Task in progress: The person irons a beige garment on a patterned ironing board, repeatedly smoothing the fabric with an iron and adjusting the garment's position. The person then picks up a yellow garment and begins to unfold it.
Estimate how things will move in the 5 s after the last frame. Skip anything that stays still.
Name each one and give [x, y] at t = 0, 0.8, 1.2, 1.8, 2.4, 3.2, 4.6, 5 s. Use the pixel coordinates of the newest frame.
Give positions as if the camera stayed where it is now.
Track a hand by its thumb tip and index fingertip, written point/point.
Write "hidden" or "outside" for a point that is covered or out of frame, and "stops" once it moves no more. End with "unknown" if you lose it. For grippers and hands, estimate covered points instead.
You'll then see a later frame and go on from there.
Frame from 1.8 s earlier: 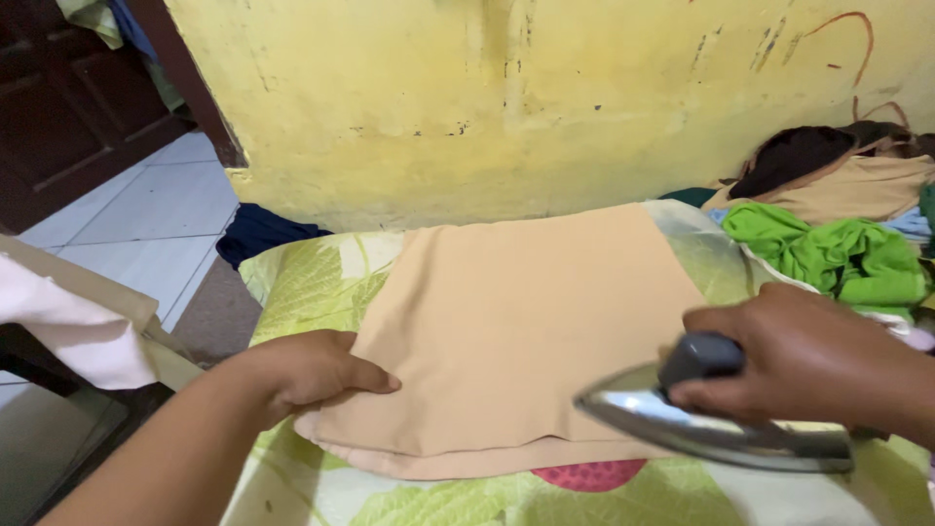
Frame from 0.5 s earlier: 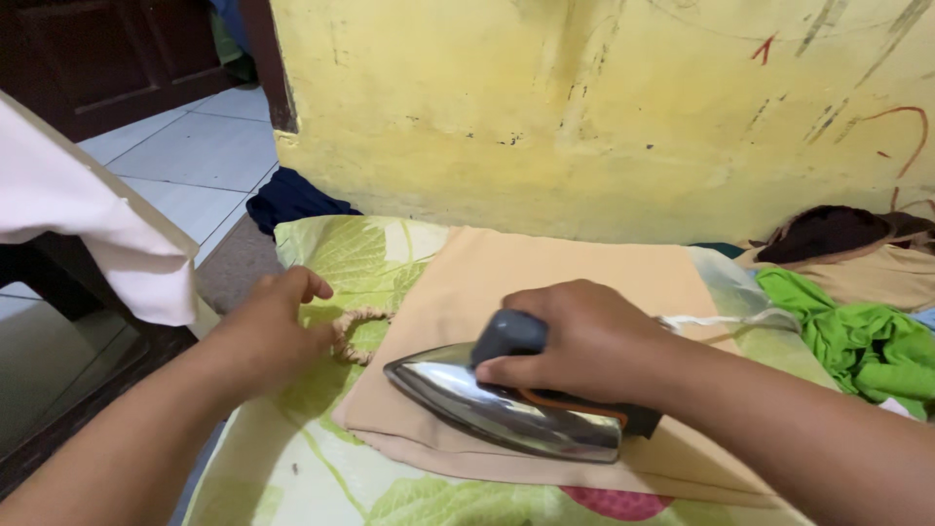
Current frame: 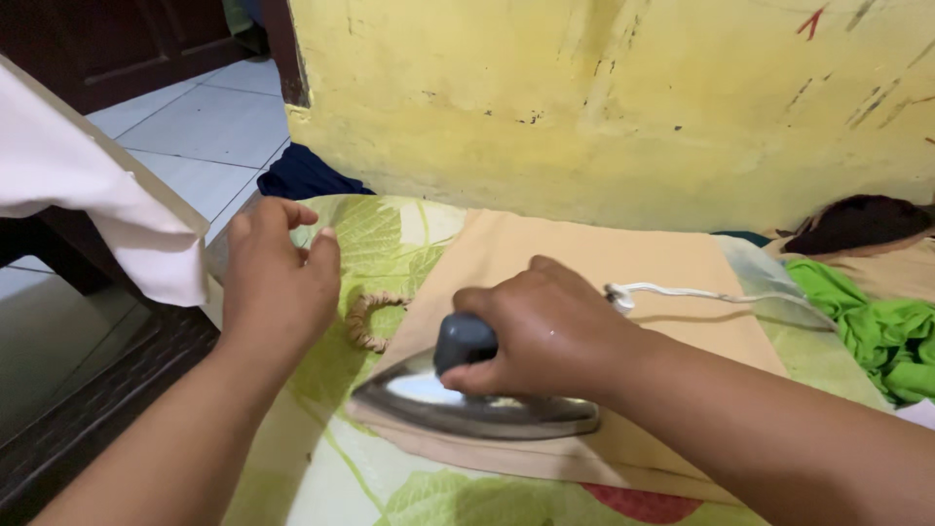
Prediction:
grey clothes iron with orange trim: [479, 392] [543, 315] [544, 267] [599, 282] [760, 298] [771, 345] [830, 309] [830, 309]
beige garment: [599, 351] [599, 351] [599, 351] [599, 351] [599, 351] [610, 348] [580, 340] [586, 367]
left hand: [327, 235]/[305, 220] [442, 271]/[407, 234] [464, 304]/[428, 254] [478, 315]/[464, 267] [479, 321]/[458, 267] [463, 283]/[425, 261] [454, 286]/[430, 275] [444, 358]/[395, 320]
right hand: [459, 387]/[475, 339] [497, 291]/[533, 258] [504, 236]/[538, 201] [561, 234]/[603, 223] [709, 247]/[757, 251] [729, 291]/[781, 288] [743, 403]/[749, 375] [824, 490]/[822, 488]

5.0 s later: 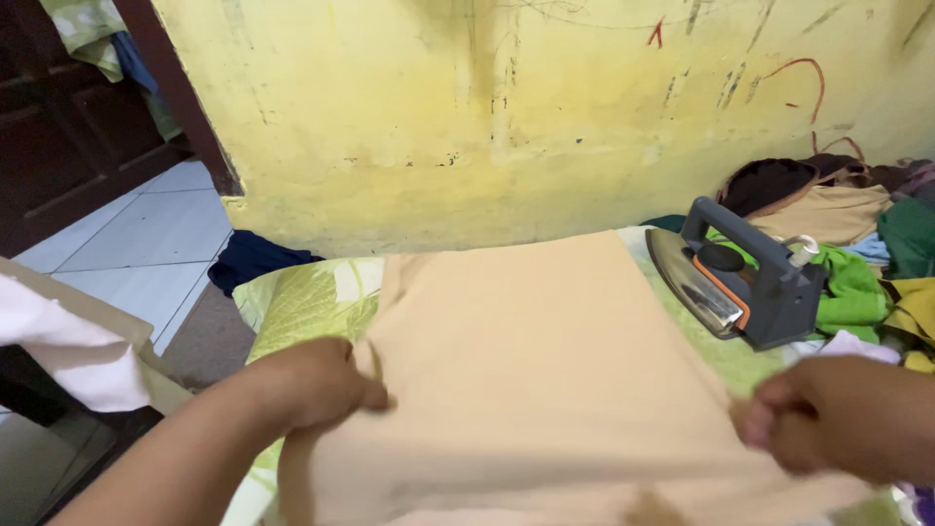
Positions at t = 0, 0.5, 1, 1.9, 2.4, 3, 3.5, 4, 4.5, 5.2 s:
grey clothes iron with orange trim: [736, 278] [725, 279] [740, 276] [650, 298] [582, 337] [451, 327] [455, 277] [547, 258] [654, 273] [617, 376]
beige garment: [533, 380] [542, 385] [550, 392] [558, 390] [547, 403] [547, 376] stops
left hand: [390, 402]/[346, 377] [398, 377]/[369, 394] [400, 392]/[378, 403] [380, 412]/[369, 430] [361, 392]/[339, 397] [379, 266]/[348, 251] [423, 329]/[398, 294] [429, 338]/[428, 296] stops
right hand: [768, 445]/[768, 444] [722, 255]/[723, 232] [727, 239]/[746, 229] [608, 279]/[652, 247] [530, 296]/[565, 288] [416, 314]/[436, 276] [424, 261]/[455, 230] [516, 232]/[559, 219] [615, 236]/[669, 243] [583, 364]/[608, 333]

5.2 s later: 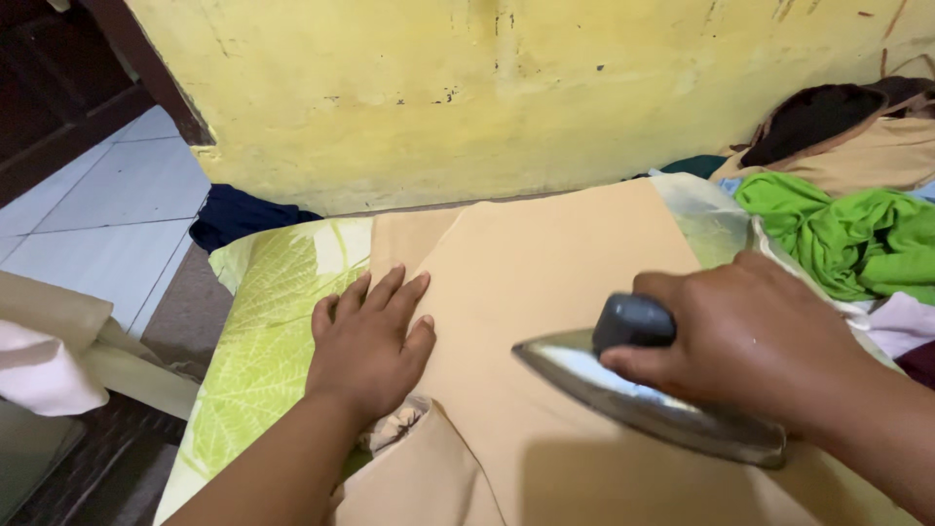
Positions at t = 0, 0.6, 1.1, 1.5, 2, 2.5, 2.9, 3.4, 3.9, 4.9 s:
grey clothes iron with orange trim: [657, 387] [766, 260] [812, 254] [812, 254] [812, 254] [812, 254] [812, 254] [785, 257] [789, 272] [709, 263]
beige garment: [570, 343] [570, 343] [561, 356] [571, 359] [561, 357] [564, 362] [553, 369] [560, 377] stops
left hand: [426, 325]/[422, 273] [424, 321]/[419, 278] [423, 324]/[374, 303] [424, 375]/[391, 346] [390, 359]/[390, 364] [384, 370]/[394, 289] [374, 520]/[376, 482] [399, 336]/[360, 306] [364, 331]/[334, 317] [451, 378]/[380, 298]
right hand: [610, 361]/[640, 321] [732, 195]/[797, 188] [693, 299]/[706, 277] [729, 382]/[757, 362] [693, 345]/[699, 315] [734, 349]/[698, 312] [843, 512]/[805, 515] [783, 207]/[798, 188] [754, 199]/[784, 200] [661, 213]/[732, 195]

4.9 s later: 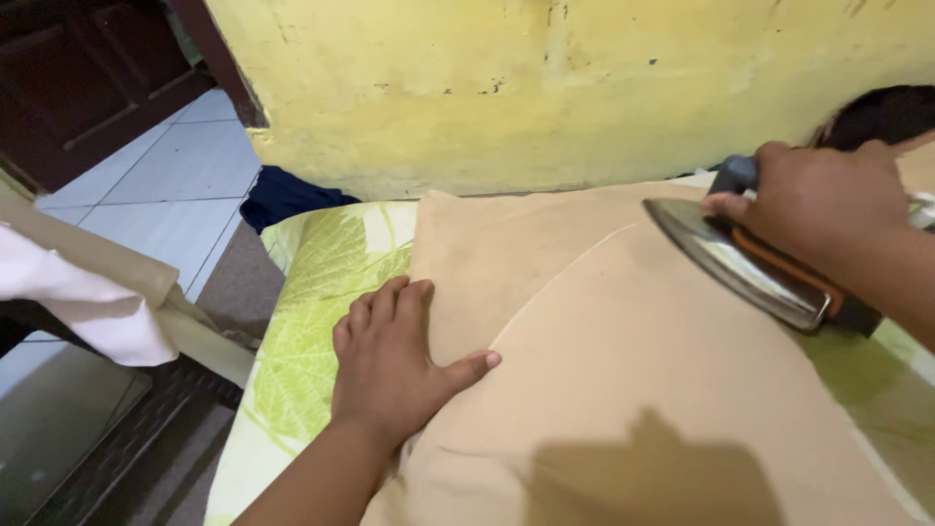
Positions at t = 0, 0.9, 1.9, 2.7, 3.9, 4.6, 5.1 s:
grey clothes iron with orange trim: [760, 260] [788, 293] [741, 241] [653, 285] [501, 322] [551, 222] [729, 219]
left hand: [491, 361]/[423, 281] [487, 357]/[423, 285] [485, 353]/[425, 285] [425, 298]/[398, 271] [369, 291]/[324, 254] [488, 347]/[470, 284] [484, 348]/[469, 286]
right hand: [708, 209]/[785, 192] [748, 213]/[797, 233] [690, 178]/[745, 191] [591, 224]/[642, 228] [462, 302]/[492, 251] [505, 201]/[546, 164] [685, 175]/[746, 185]

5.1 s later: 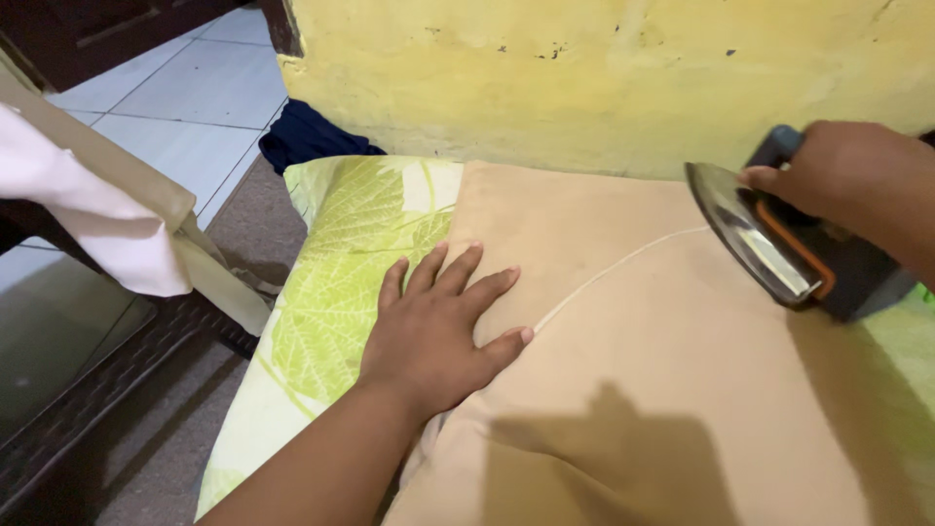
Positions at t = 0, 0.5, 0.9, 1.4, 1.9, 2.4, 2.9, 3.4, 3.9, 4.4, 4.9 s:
grey clothes iron with orange trim: [792, 237] [906, 294] outside outside outside [910, 276] [917, 335] [817, 450] [837, 291] [827, 270] [760, 354]
beige garment: [628, 343] [628, 343] [655, 367] [640, 359] [648, 382] [635, 382] [624, 375] [598, 374] [632, 380] [634, 378] [613, 381]
left hand: [526, 336]/[514, 267] [544, 339]/[517, 257] [546, 356]/[454, 274] [544, 376]/[502, 338] [525, 424]/[450, 390] [482, 345]/[458, 338] [378, 389]/[380, 378] [444, 324]/[414, 318] [437, 309]/[410, 307] [434, 309]/[413, 310] [424, 301]/[407, 316]
right hand: [752, 182]/[818, 203] [889, 208]/outside [819, 401]/[847, 397] [811, 420]/[814, 420] [857, 442]/[887, 440] [912, 231]/outside [844, 273]/[888, 265] [756, 408]/[790, 359] [777, 248]/[846, 216] [773, 213]/[843, 203] [738, 346]/[754, 296]

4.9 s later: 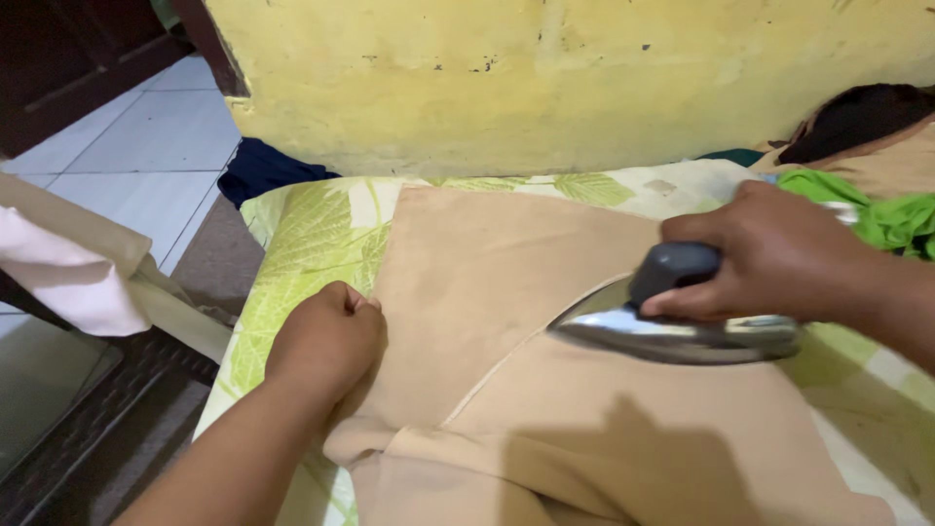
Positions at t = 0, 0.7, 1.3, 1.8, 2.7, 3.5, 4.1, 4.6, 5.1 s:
grey clothes iron with orange trim: [675, 319] [497, 254] [503, 219] [600, 236] [726, 185] [791, 132] [786, 145] stops
beige garment: [570, 365] [590, 354] [590, 354] [590, 354] [590, 354] [590, 354] [596, 349] [590, 341] [592, 291]
left hand: [374, 307]/[361, 323] [403, 241]/[374, 211] [458, 303]/[422, 254] [466, 307]/[436, 243] [469, 316]/[452, 257] [469, 301]/[412, 260] [495, 384]/[364, 286] [485, 376]/[453, 361] [365, 224]/[291, 211]
right hand: [664, 315]/[678, 269] [448, 242]/[479, 189] [455, 198]/[498, 160] [570, 233]/[584, 180] [695, 138]/[741, 124] [825, 133]/[819, 137] [798, 244]/[839, 253] [713, 368]/[708, 376] [724, 49]/[660, 94]

